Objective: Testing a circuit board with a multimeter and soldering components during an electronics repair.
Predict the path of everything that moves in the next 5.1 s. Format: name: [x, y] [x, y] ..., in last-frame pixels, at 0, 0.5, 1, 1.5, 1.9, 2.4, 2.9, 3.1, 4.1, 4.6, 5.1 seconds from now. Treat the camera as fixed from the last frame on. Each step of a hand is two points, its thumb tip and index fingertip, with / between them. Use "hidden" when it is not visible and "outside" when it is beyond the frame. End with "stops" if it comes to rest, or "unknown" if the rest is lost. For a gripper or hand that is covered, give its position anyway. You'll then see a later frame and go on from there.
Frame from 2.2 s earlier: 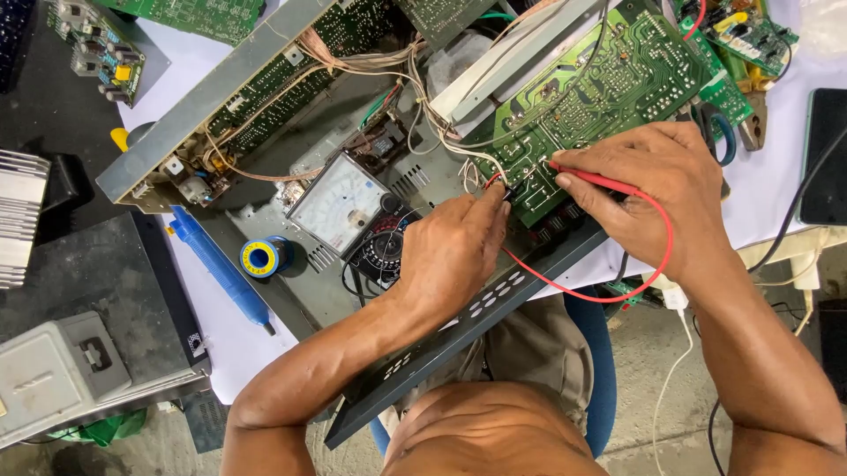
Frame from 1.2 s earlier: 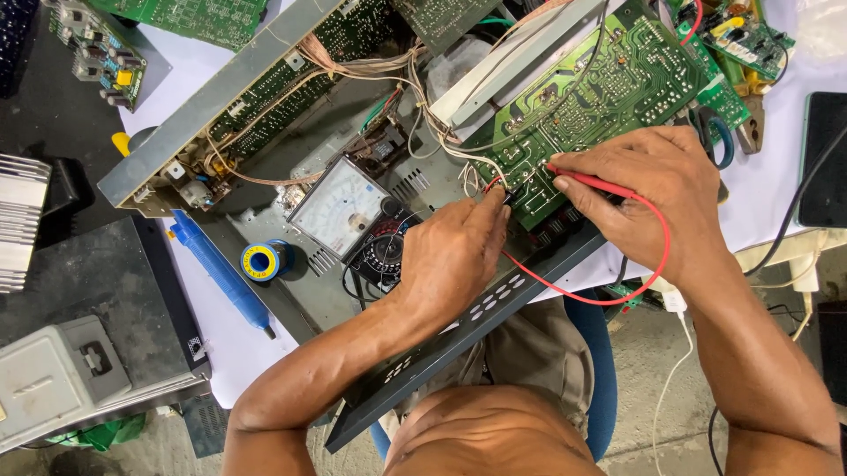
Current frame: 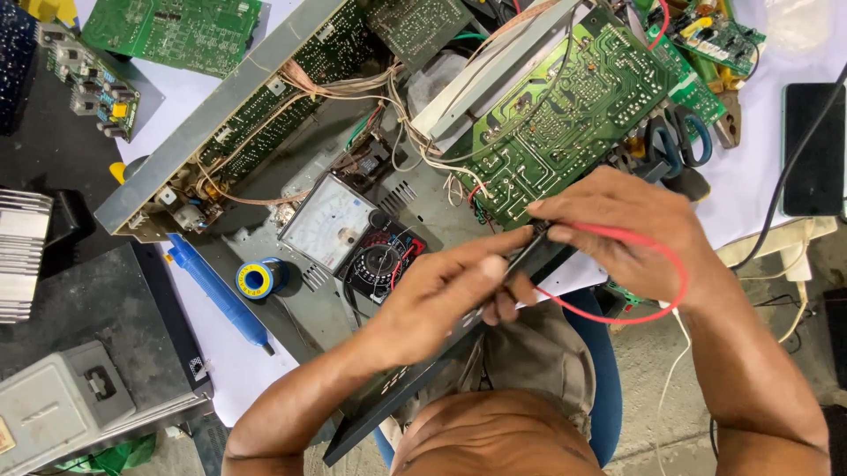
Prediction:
green circuit board with metal heatsink: [562, 119] [562, 119] [562, 119] [562, 119] [562, 119] [562, 119] [562, 119] [562, 119] [553, 132] [548, 121] [524, 112]
red multimeter probe: [593, 229] [569, 177] [541, 157] [540, 157] [542, 158] [541, 158] [540, 159] [546, 162] hidden hidden hidden
black multimeter probe: [520, 257] [486, 242] [461, 216] [458, 219] [460, 219] [459, 220] [459, 222] [455, 219] [436, 312] stops
left hand: [499, 268]/[528, 233] [506, 258]/[519, 213] [478, 207]/[481, 181] [473, 211]/[477, 182] [475, 210]/[480, 184] [475, 210]/[480, 184] [475, 210]/[479, 184] [469, 212]/[473, 183] [466, 195]/[455, 185] [479, 209]/[454, 197] [479, 200]/[425, 229]
right hand: [550, 237]/[537, 210] [537, 193]/[520, 183] [512, 161]/[509, 157] [510, 155]/[509, 154] [511, 156]/[509, 156] [511, 157]/[508, 155] [511, 157]/[508, 155] [518, 159]/[510, 158] [594, 73]/[636, 31] [599, 62]/[644, 36] [562, 32]/outside

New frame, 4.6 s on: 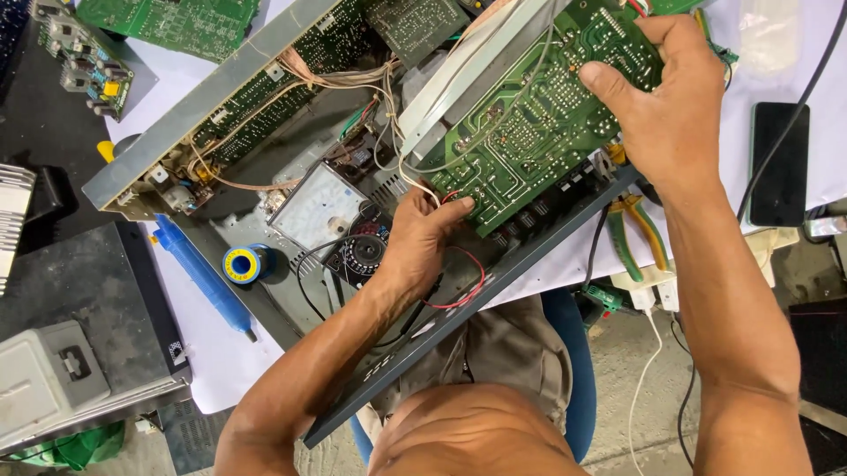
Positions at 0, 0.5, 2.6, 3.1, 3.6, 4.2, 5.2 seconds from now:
green circuit board with metal heatsink: [540, 119] [518, 108] [557, 137] stops
orange soldering iron: hidden hidden hidden [812, 63] [674, 236] [671, 248] [638, 269]
left hand: [471, 201]/[447, 189] [470, 193]/[417, 219] [482, 205]/[466, 171] [492, 209]/[470, 168] stops
right hand: [589, 64]/[631, 43] [556, 32]/outside unknown

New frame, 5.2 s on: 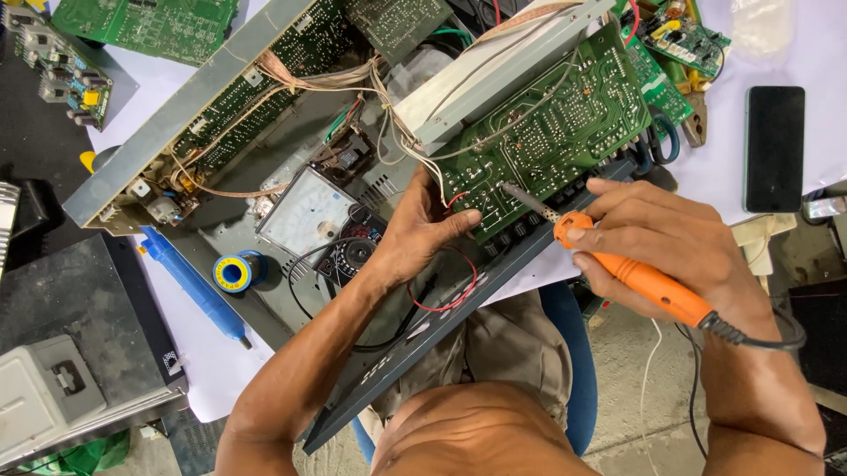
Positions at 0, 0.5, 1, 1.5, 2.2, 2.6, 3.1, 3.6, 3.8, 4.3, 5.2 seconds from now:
orange soldering iron: [625, 267] [633, 261] [641, 250] [648, 240] [653, 245] [654, 245] [665, 232] [661, 218] [660, 220] [674, 214] [655, 218]
left hand: [477, 212]/[455, 161] [477, 212]/[432, 166] [476, 211]/[465, 165] [473, 212]/[456, 186] [474, 215]/[455, 201] [473, 214]/[444, 209] [463, 227]/[447, 205] [459, 219]/[446, 186] [464, 213]/[443, 178] [475, 208]/[448, 185] [475, 210]/[448, 190]
right hand: [572, 256]/[570, 238] [581, 253]/[578, 231] [587, 250]/[591, 230] [594, 242]/[595, 216] [599, 243]/[597, 219] [599, 242]/[596, 219] [607, 228]/[612, 208] [610, 217]/[615, 195] [608, 220]/[610, 197] [614, 215]/[618, 187] [603, 223]/[595, 198]

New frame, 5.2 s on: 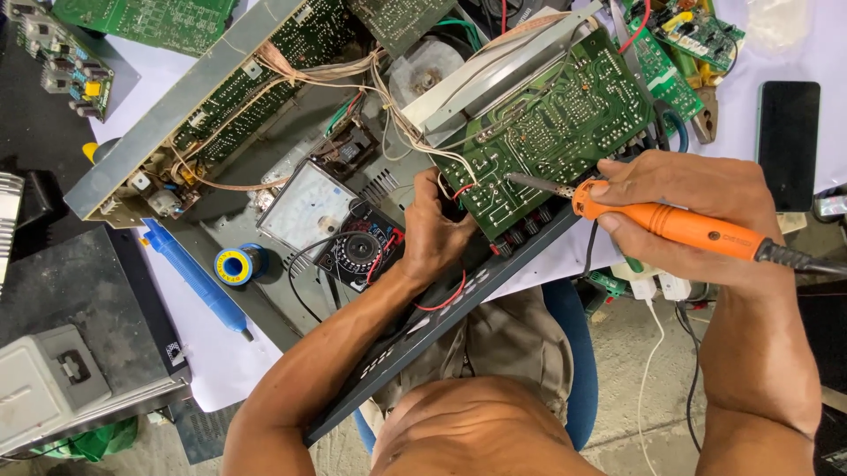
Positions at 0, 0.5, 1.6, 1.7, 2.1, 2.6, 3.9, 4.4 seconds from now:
green circuit board with metal heatsink: [549, 131] [549, 130] [550, 128] [552, 128] [549, 128] [534, 138] stops
orange soldering iron: [659, 219] [658, 222] [638, 218] [644, 215] [645, 214] [712, 195] [706, 188] [693, 188]
small blue capacitor: hidden hidden [462, 208] [464, 211] [460, 210] [453, 209] [430, 215] [421, 210]
left hand: [476, 206]/[450, 185] [474, 204]/[449, 186] [468, 220]/[444, 190] [469, 222]/[444, 193] [459, 225]/[443, 190] [456, 228]/[439, 180] [430, 224]/[422, 207] [423, 222]/[415, 203]
right hand: [605, 224]/[598, 198] [601, 224]/[597, 196] [584, 224]/[580, 201] [588, 220]/[581, 198] [590, 218]/[584, 193] [642, 189]/[649, 155] [641, 182]/[651, 146] [634, 189]/[644, 145]

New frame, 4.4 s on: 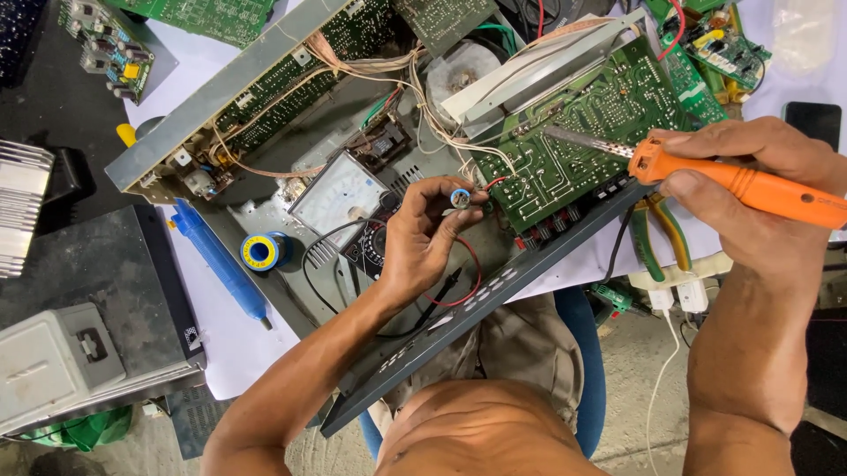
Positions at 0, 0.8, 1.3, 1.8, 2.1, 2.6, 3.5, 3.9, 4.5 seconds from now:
red multimeter probe: hidden hidden [444, 225] [444, 225] [444, 225] [451, 226] [466, 228] [455, 257] [486, 279]
black multimeter probe: [445, 288] [445, 288] [445, 288] [445, 288] [445, 288] [419, 265] [325, 180] [409, 178] [407, 210]
small blue capacitor: [461, 198] [449, 196] [315, 199] [197, 226] [404, 301] [371, 273] [277, 191] [376, 181] [367, 175]
left hand: [462, 210]/[455, 191] [452, 208]/[441, 162] [331, 213]/[285, 170] [233, 246]/[193, 197] [406, 308]/[425, 275] [436, 293]/[434, 292] [300, 171]/[293, 156] [398, 170]/[398, 155] [376, 183]/[373, 130]

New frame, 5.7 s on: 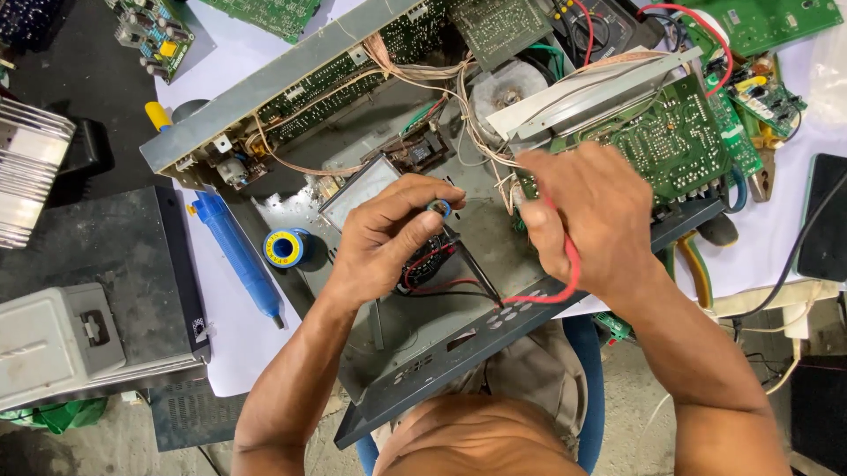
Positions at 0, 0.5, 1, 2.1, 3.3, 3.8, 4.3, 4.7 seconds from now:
red multimeter probe: [559, 227] [538, 254] stops
black multimeter probe: [470, 262] [497, 260] stops
small blue capacitor: [439, 210] [473, 222] stops
left hand: [437, 216]/[457, 198] [472, 236]/[484, 204] stops
right hand: [536, 203]/[521, 166] [492, 238]/[492, 226] stops

